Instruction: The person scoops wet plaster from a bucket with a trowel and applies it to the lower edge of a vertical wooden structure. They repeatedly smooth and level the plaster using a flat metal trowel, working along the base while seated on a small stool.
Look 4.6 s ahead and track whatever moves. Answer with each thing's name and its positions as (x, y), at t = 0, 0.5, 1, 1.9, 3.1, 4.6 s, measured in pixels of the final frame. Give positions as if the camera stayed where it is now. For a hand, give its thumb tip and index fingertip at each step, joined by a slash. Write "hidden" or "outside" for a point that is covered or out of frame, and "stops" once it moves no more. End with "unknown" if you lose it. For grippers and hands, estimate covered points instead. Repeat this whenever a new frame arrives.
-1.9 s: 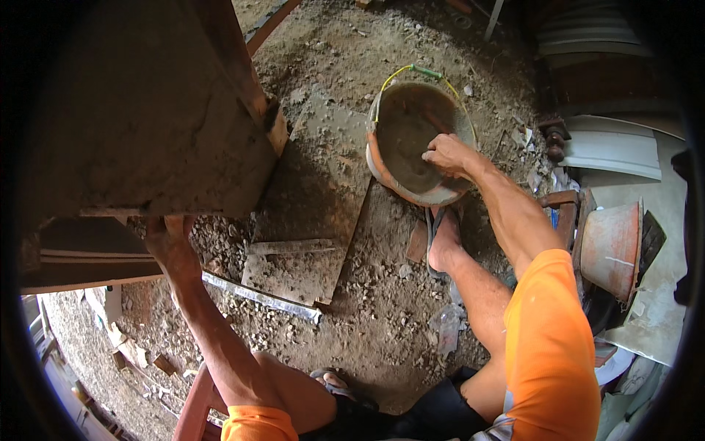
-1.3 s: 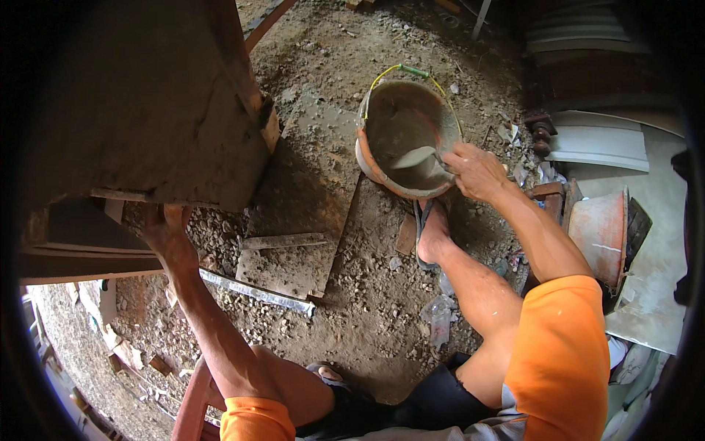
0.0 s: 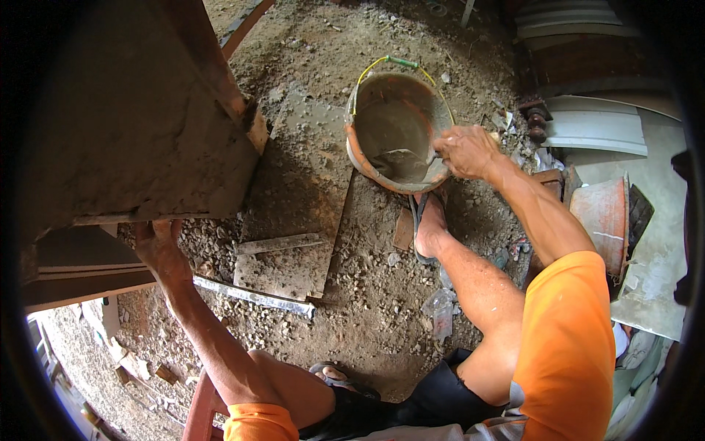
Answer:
metal trowel with wooden handle: (416, 161) (412, 166) (405, 168) (307, 222) (257, 235) (248, 242)
left hand: (160, 212)/(142, 198) (160, 212)/(145, 196) (162, 211)/(150, 192) (167, 210)/(152, 190) stops
right hand: (451, 157)/(442, 150) (449, 175)/(444, 163) (429, 201)/(431, 186) (305, 258)/(304, 252) (244, 256)/(256, 242) (243, 269)/(251, 255)

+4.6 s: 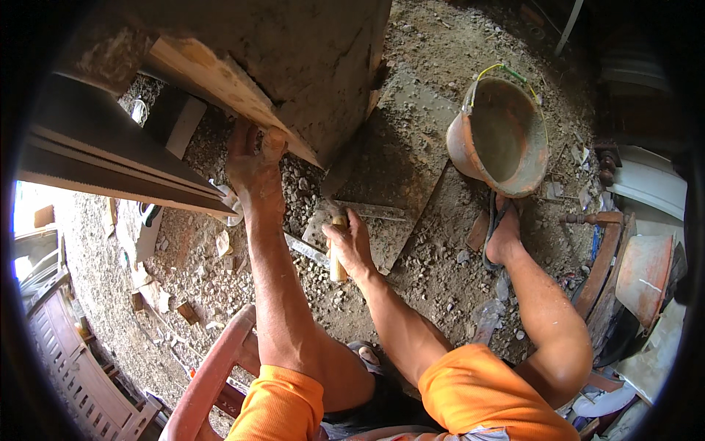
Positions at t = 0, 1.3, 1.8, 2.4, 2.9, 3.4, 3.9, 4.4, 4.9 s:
metal trowel with wooden handle: (334, 198) (326, 224) (326, 197) (314, 206) (315, 219) (343, 170) (352, 180) (357, 161) (365, 172)
right hand: (322, 224)/(332, 213) (315, 258)/(326, 243) (314, 233)/(320, 214) (317, 231)/(325, 215) (316, 247)/(323, 225) (337, 203)/(344, 186) (347, 211)/(356, 196) (362, 210)/(365, 185) (374, 207)/(376, 188)

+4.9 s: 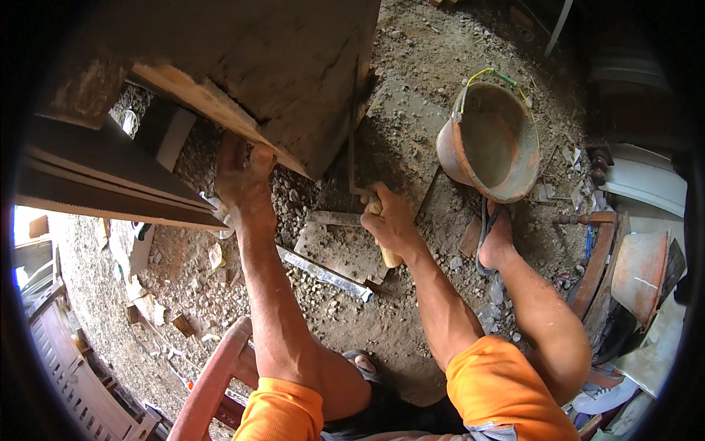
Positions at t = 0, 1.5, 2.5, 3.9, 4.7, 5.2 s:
metal trowel with wooden handle: (355, 182) (389, 197) (482, 169) (481, 167) (306, 217) (323, 185)
right hand: (365, 217)/(367, 198) (402, 238)/(399, 210) (493, 174)/(495, 167) (486, 195)/(474, 194) (312, 248)/(318, 220) (320, 215)/(321, 194)

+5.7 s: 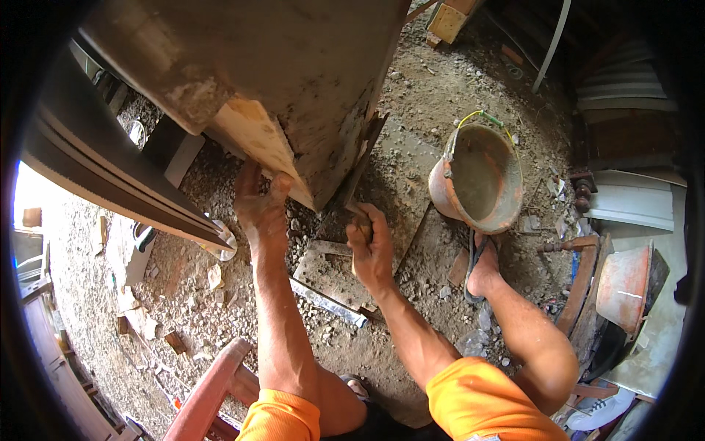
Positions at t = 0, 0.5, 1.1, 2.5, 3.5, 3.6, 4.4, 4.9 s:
metal trowel with wooden handle: (354, 193) (345, 166) (341, 214) (329, 220) (326, 233) (324, 228) (340, 183) (343, 179)
right hand: (348, 225)/(356, 206) (348, 193)/(353, 178) (342, 242)/(336, 240) (324, 243)/(318, 238) (329, 251)/(319, 264) (328, 246)/(317, 259) (337, 209)/(324, 226) (346, 205)/(334, 221)

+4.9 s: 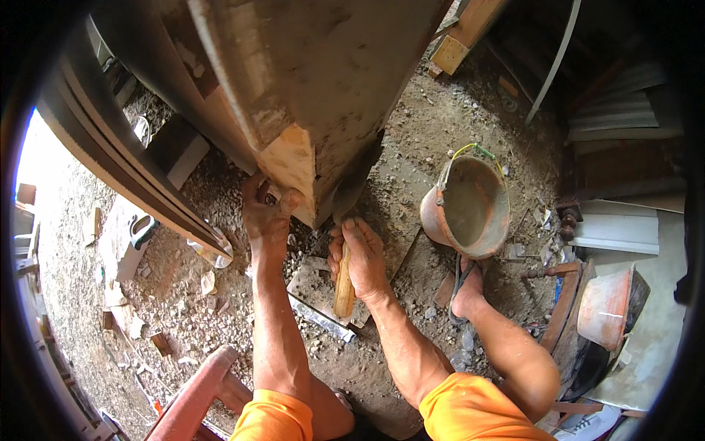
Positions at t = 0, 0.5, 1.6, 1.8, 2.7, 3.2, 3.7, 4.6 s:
metal trowel with wooden handle: (346, 201) (362, 199) (367, 208) (375, 214) (345, 209) (365, 201) (303, 227) (330, 197)
right hand: (347, 225)/(334, 239) (361, 224)/(346, 236) (376, 235)/(383, 238) (378, 245)/(379, 247) (349, 228)/(336, 244) (356, 232)/(345, 243) (312, 254)/(314, 254) (327, 223)/(326, 224)

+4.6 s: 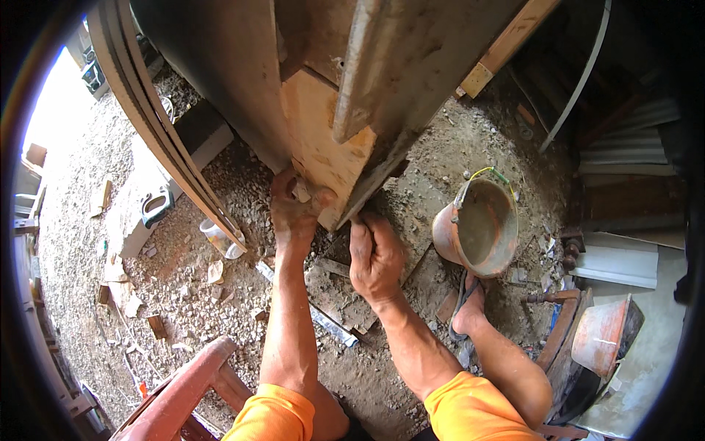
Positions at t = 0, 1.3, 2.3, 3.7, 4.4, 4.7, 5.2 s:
metal trowel with wooden handle: (360, 201) (360, 200) (357, 223) (339, 277) (489, 232) (476, 228) (460, 230)
left hand: (335, 195)/(299, 170) (341, 195)/(293, 155) (344, 195)/(297, 153) (326, 189)/(291, 172) (304, 187)/(297, 183) (303, 191)/(294, 185) (300, 201)/(295, 187)
right hand: (355, 225)/(353, 226) (358, 216)/(362, 220) (357, 244)/(359, 242) (333, 293)/(331, 302) (470, 259)/(467, 267) (490, 244)/(494, 249) (467, 242)/(472, 248)

